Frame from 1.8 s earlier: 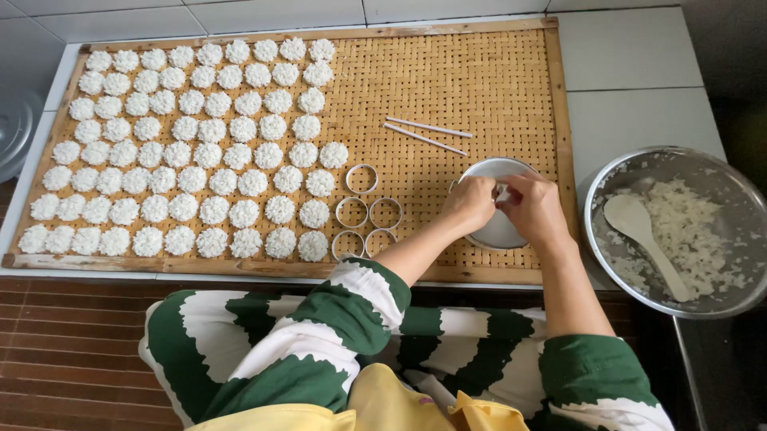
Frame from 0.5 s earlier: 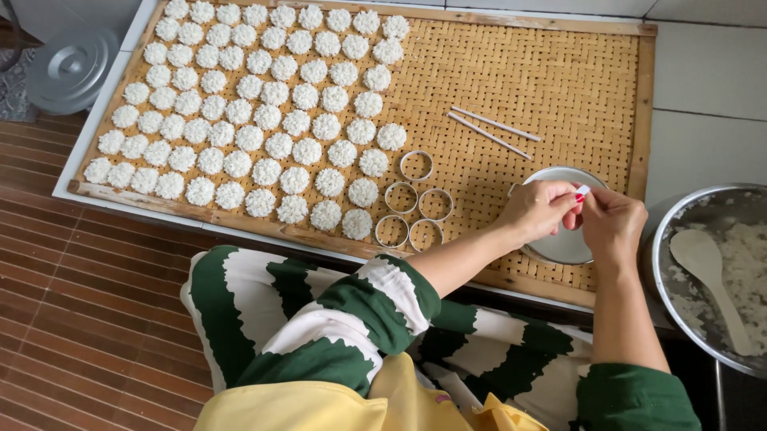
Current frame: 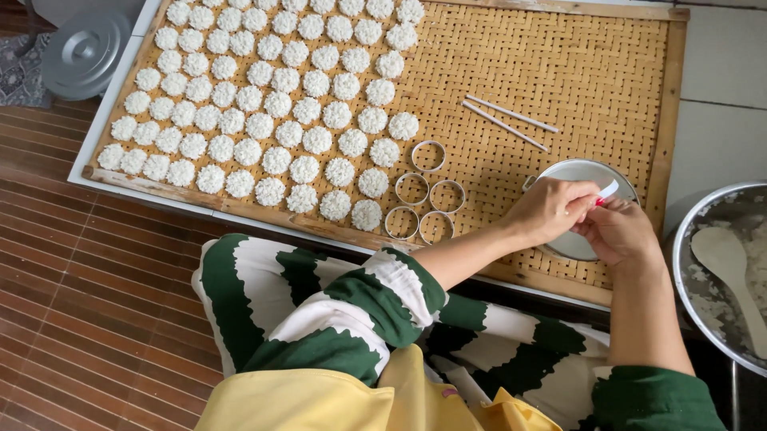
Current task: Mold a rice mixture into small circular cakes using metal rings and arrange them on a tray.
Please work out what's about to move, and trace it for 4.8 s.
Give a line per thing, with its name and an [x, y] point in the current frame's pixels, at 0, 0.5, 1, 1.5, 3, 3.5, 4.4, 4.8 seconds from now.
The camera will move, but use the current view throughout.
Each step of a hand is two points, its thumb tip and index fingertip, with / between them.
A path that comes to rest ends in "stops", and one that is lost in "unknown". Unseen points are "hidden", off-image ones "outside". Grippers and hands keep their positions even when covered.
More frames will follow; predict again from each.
small ring mold: [605, 192] [499, 146] stops
small ring mold: [428, 156] [428, 156] [443, 146] [459, 137] [599, 185] [606, 178] [598, 176] [607, 171]
left hand: [593, 199]/[600, 203] [509, 156]/[504, 156] [445, 166]/[442, 163] [466, 144]/[473, 144] [587, 191]/[591, 207] [597, 184]/[604, 200] [598, 179]/[594, 196] [602, 176]/[608, 188]
right hand: [588, 209]/[582, 200] [576, 207]/[564, 204] [577, 209]/[567, 206] [575, 204]/[568, 198] [607, 189]/[599, 185] [610, 184]/[601, 186] [606, 183]/[599, 182] [602, 180]/[595, 188]

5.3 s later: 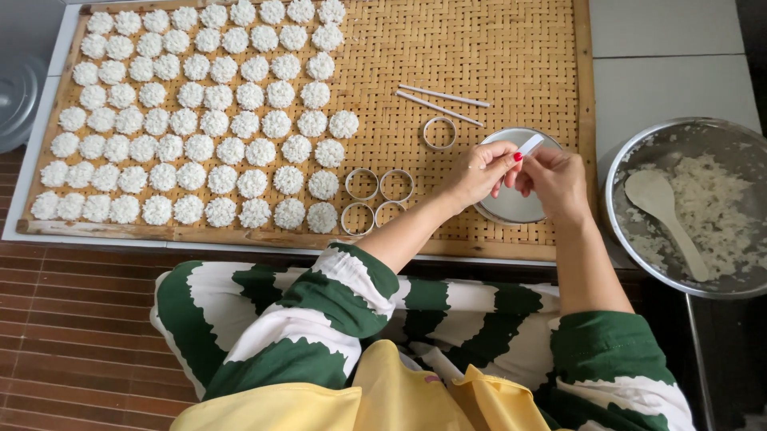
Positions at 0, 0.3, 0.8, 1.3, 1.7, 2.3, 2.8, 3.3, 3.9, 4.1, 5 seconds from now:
small ring mold: [529, 146] [532, 147] [452, 122] [401, 138] stops
small ring mold: [397, 184] [397, 184] [397, 184] [397, 184] [446, 180] [522, 172] [513, 173] [508, 171] [523, 165] stops
left hand: [517, 154]/[523, 168] [521, 154]/[527, 168] [453, 128]/[459, 137] [402, 150]/[397, 139] [410, 187]/[406, 185] [504, 171]/[502, 171] [518, 149]/[513, 165] [509, 157]/[517, 169] [522, 167]/[528, 179] [525, 162]/[532, 173] [526, 169]/[528, 179]
right hand: [519, 155]/[516, 170] [542, 145]/[531, 148] [517, 180]/[508, 171] [513, 180]/[502, 179] [516, 187]/[505, 170] [521, 184]/[519, 160] [528, 157]/[522, 152] [523, 163]/[518, 153] [536, 169]/[526, 162] [532, 162]/[525, 157] [535, 161]/[533, 159]

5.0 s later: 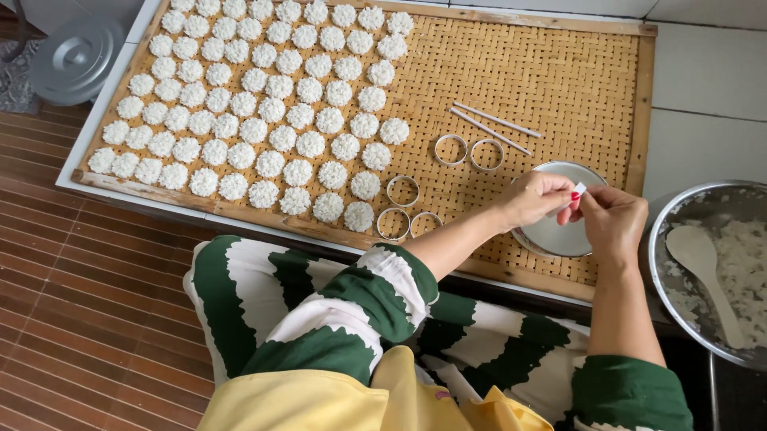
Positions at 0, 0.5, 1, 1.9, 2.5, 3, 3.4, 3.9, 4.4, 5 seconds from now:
small ring mold: [574, 195] [584, 186] [583, 191] [499, 142] stops
small ring mold: [425, 226] [425, 226] [425, 226] [425, 226] [503, 202] [568, 199] [564, 191] [554, 205] stops
left hand: [573, 201]/[574, 211] [580, 193]/[582, 204] [572, 199]/[570, 214] [453, 197]/[457, 195] [502, 183]/[502, 184] [559, 194]/[554, 204] [548, 190]/[547, 193] [550, 190]/[547, 196] [570, 191]/[562, 207] [562, 192]/[562, 204]
right hand: [581, 195]/[579, 193] [587, 191]/[578, 198] [563, 197]/[559, 195] [567, 213]/[552, 212] [569, 203]/[557, 194] [563, 204]/[560, 201] [564, 196]/[566, 181] [563, 192]/[559, 186] [569, 203]/[563, 197] [573, 200]/[566, 191]

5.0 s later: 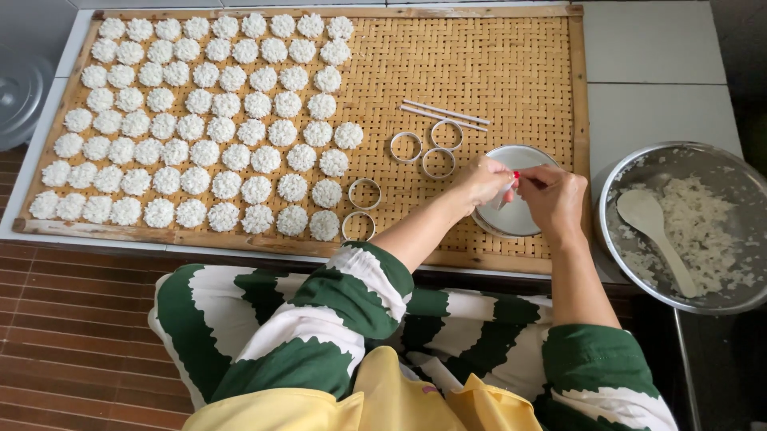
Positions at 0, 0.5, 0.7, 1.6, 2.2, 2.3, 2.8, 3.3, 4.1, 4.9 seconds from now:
small ring mold: [505, 189] [519, 178] [509, 196] [544, 167] [451, 132] [433, 140] [438, 146] stops
small ring mold: [364, 193] [364, 193] [364, 193] [364, 193] [364, 193] [364, 193] [419, 181] [491, 167] [512, 181] [527, 160]
left hand: [513, 176]/[516, 187] [517, 176]/[527, 186] [523, 185]/[526, 200] [535, 180]/[540, 189] [462, 146]/[462, 154] [439, 147]/[439, 152] [387, 195]/[378, 188] [483, 172]/[486, 181] [512, 164]/[515, 176] [526, 163]/[529, 173]
right hand: [523, 183]/[515, 175] [529, 182]/[522, 177] [527, 184]/[518, 179] [542, 166]/[536, 164] [520, 194]/[510, 190] [518, 194]/[508, 197] [520, 188]/[510, 190] [531, 190]/[523, 177] [530, 169]/[526, 161] [532, 168]/[525, 173]

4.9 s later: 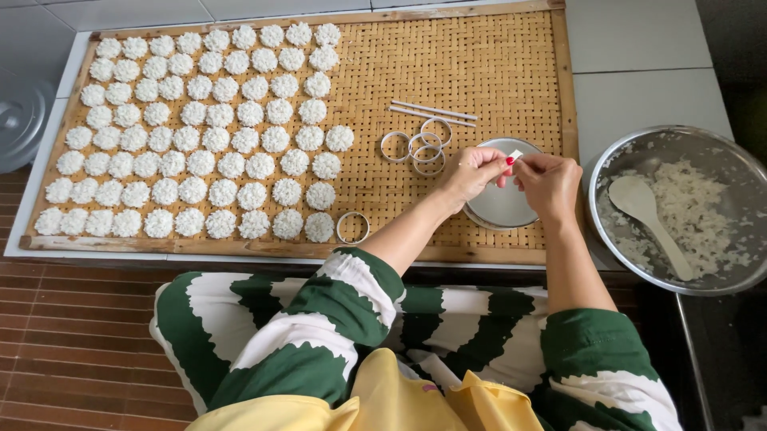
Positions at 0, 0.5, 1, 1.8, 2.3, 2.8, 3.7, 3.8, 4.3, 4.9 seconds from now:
small ring mold: [513, 158] [509, 168] [499, 186] [497, 183] [518, 168] [419, 139] [429, 149] stops
small ring mold: [352, 227] [352, 227] [352, 227] [352, 227] [352, 227] [352, 227] [356, 231] [350, 227] [481, 179] [497, 172]
left hand: [512, 161]/[516, 171] [509, 175]/[509, 188] [507, 164]/[510, 183] [506, 165]/[511, 180] [510, 172]/[518, 184] [427, 148]/[432, 154] [375, 234]/[363, 231] [370, 241]/[365, 238] [493, 188]/[491, 203] [503, 164]/[503, 174]
right hand: [519, 166]/[513, 171] [523, 173]/[516, 169] [519, 175]/[510, 172] [518, 175]/[510, 171] [508, 178]/[508, 179] [510, 196]/[501, 197] [509, 199]/[499, 194] [510, 197]/[500, 198] [518, 188]/[509, 179] [509, 176]/[505, 158]

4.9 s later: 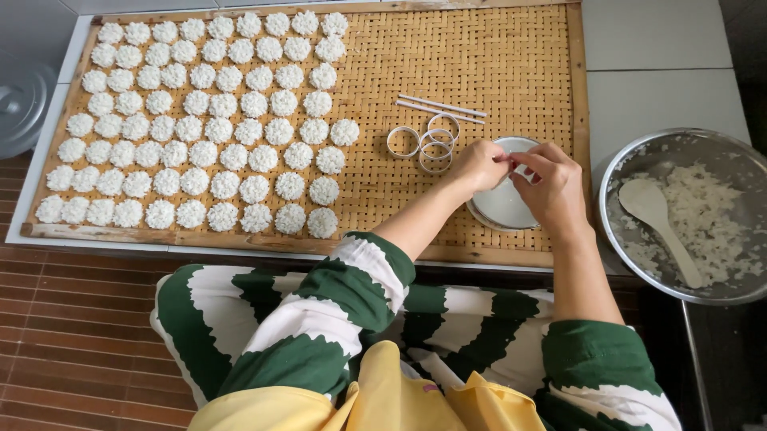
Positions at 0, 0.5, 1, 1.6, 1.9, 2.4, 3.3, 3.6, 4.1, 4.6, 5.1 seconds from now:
small ring mold: [505, 170] [519, 163] [515, 166] [502, 183] [507, 175] [509, 171] [492, 157] [492, 134] [493, 130] [488, 154] [502, 178]
left hand: [509, 163]/[509, 172] [514, 167]/[520, 177] [512, 171]/[517, 180] [514, 167]/[516, 179] [515, 174]/[517, 185] [518, 163]/[520, 178] [497, 169]/[494, 185] [500, 142]/[499, 149] [498, 154]/[493, 159] [486, 159]/[488, 158] [502, 178]/[496, 187]
right hand: [516, 174]/[512, 156] [529, 168]/[522, 168] [527, 172]/[518, 173] [520, 174]/[515, 169] [529, 172]/[523, 167] [530, 170]/[525, 168] [518, 190]/[506, 189] [515, 182]/[505, 163] [505, 184]/[511, 173] [516, 192]/[506, 191] [517, 195]/[509, 184]

